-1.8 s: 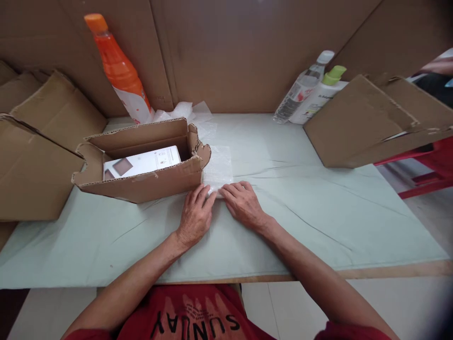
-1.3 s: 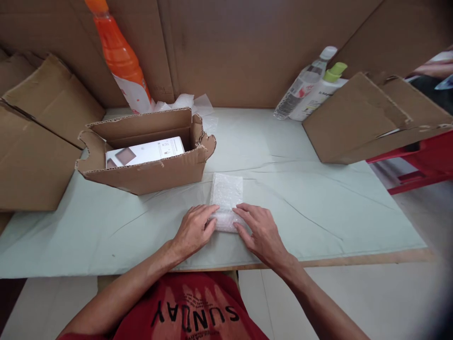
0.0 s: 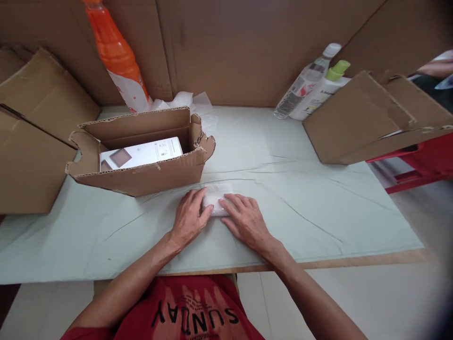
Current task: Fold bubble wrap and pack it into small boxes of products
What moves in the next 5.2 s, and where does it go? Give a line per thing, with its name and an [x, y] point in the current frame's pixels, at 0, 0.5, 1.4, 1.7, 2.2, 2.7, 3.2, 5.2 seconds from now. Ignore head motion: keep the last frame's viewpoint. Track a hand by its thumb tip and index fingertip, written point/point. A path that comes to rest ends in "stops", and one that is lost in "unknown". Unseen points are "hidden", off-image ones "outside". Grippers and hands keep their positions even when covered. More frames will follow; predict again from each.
small bubble wrap strip: [215, 203] [210, 210] [220, 212] [214, 117] [215, 142] [209, 149] [329, 176] [329, 176]
cardboard box with white carton: [142, 156] [142, 156] [142, 156] [142, 156] [142, 156] [142, 156] [142, 156] [298, 208]
left hand: [208, 205]/[208, 190] [207, 220]/[201, 195] [186, 238]/[192, 207] [166, 206]/[170, 197] [167, 211]/[174, 201] [168, 209]/[176, 200] [116, 200]/[110, 184] [220, 235]/[218, 221]
right hand: [226, 214]/[219, 203] [215, 222]/[209, 212] [215, 214]/[216, 205] [197, 105]/[207, 102] [193, 137]/[202, 138] [188, 150]/[189, 156] [209, 172]/[212, 155] [322, 203]/[322, 188]

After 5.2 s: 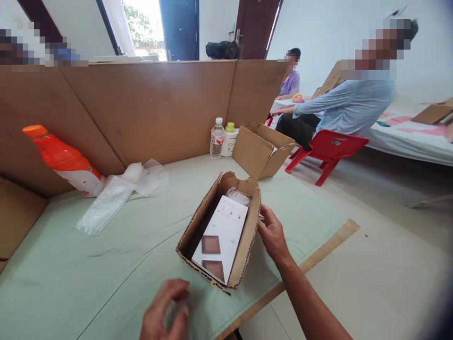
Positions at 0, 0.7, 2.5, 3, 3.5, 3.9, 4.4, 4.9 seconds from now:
cardboard box with white carton: [223, 231] [270, 240] hidden hidden hidden [229, 221] stops
cardboard box with purple-edged tissue packs: outside outside outside outside [3, 334] [45, 305] [128, 254] [175, 226]
wide bubble wrap sheet: [105, 205] [105, 205] [105, 205] [105, 205] [105, 205] [105, 205] [105, 205] [88, 209]
left hand: [179, 291]/[179, 274] outside/[256, 287] [108, 316]/[118, 286] outside unknown
right hand: [250, 217]/[250, 203] [266, 287]/[317, 261] unknown

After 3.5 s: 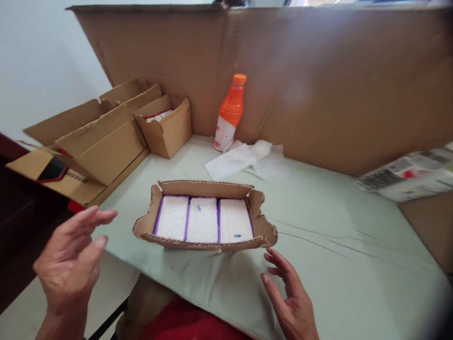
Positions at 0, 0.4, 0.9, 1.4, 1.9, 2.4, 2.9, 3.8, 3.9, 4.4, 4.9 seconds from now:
cardboard box with purple-edged tissue packs: [204, 220] [204, 214] [251, 224] [292, 233] [284, 217] [277, 174] stops
wide bubble wrap sheet: [230, 161] [230, 161] [230, 161] [224, 163] [186, 186] [186, 186] [196, 191] [231, 244] [229, 255] [246, 250] [236, 244]
left hand: [115, 238]/[103, 210] [182, 234]/[179, 212] [215, 201]/[228, 188] [204, 165]/[204, 165] [220, 217]/[217, 193] [229, 192]/[224, 171] [177, 196]/[176, 193] [215, 240]/[218, 235] [207, 228]/[212, 226] [237, 227]/[251, 222] [219, 245]/[229, 235]
right hand: [266, 272]/[270, 250] [254, 262]/[253, 233] unknown

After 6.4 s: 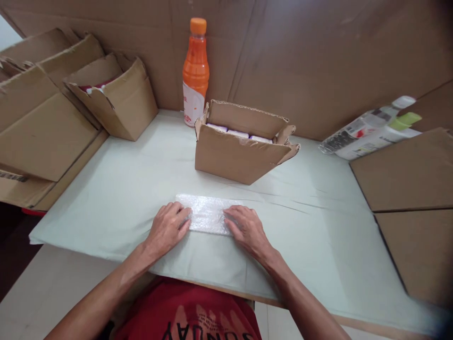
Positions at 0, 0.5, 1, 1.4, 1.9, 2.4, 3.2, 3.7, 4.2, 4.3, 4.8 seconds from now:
cardboard box with purple-edged tissue packs: [242, 144] [242, 144] [242, 144] [242, 144] [242, 144] [242, 144] [242, 144] [242, 144] [242, 144] [242, 144] [261, 164]
wide bubble wrap sheet: [208, 214] [209, 214] [213, 234] [210, 233] [211, 236] [215, 247] [245, 126] [243, 135] [255, 127] stops
left hand: [186, 217]/[191, 211] [192, 222]/[198, 214] [182, 222]/[189, 207] [188, 227]/[194, 224] [181, 225]/[181, 220] [191, 236]/[193, 234] [216, 122]/[217, 129] unknown
right hand: [228, 216]/[223, 211] [229, 235]/[219, 218] [246, 220]/[238, 212] [231, 233]/[226, 227] [239, 230]/[239, 225] [246, 246]/[234, 234] [274, 128]/[265, 130] [277, 137]/[269, 137] [315, 120]/[299, 136] [327, 152]/[314, 155] [293, 189]/[292, 188]

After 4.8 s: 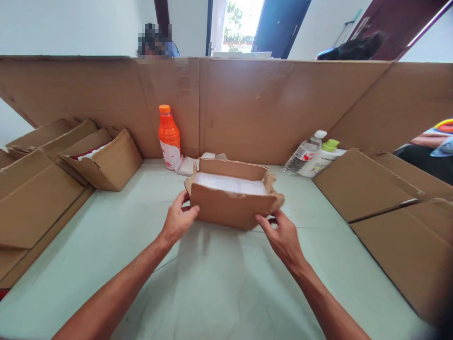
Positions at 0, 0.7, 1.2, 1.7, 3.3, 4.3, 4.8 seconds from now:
cardboard box with purple-edged tissue packs: [231, 195] [235, 226] [360, 192] [343, 185] stops
cardboard box with snack bags: [104, 160] [104, 160] hidden hidden [116, 170] [189, 211] [196, 220]
left hand: [197, 206]/[194, 193] [199, 230]/[190, 216] [258, 249]/[256, 235] [244, 270]/[248, 262] [106, 178]/[115, 160] [166, 240]/[158, 225] [169, 239]/[166, 227]
right hand: [254, 215]/[256, 214] [254, 281]/[291, 237] [339, 221]/[394, 215] [321, 231]/[321, 216] [191, 268]/[185, 260] [219, 223]/[211, 213] [216, 170]/[207, 168]

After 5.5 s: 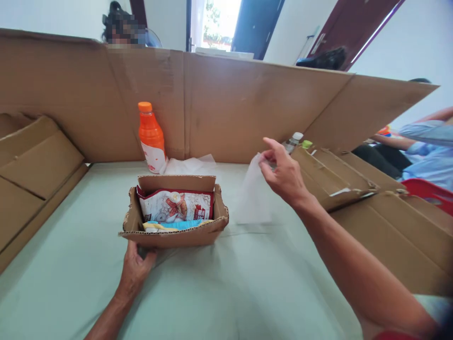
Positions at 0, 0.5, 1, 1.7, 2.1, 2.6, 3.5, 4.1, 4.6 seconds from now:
cardboard box with snack bags: [176, 214] [174, 215] [176, 216] [173, 179] stops
long bubble wrap strip: [253, 192] [245, 239] [232, 257] [232, 257] [233, 255] [218, 290] [217, 299] [216, 311] [211, 315]
left hand: [154, 245]/[145, 232] [154, 247]/[145, 232] [153, 252]/[143, 234] [154, 232]/[149, 217] [216, 303]/[222, 288] outside outside/[198, 319] outside [193, 333]/[192, 299]
right hand: [263, 160]/[258, 145] [258, 249]/[257, 270] [230, 245]/[224, 221] [225, 209]/[219, 201] [242, 214]/[237, 206] [215, 242]/[205, 232] outside outside outside/[211, 337]

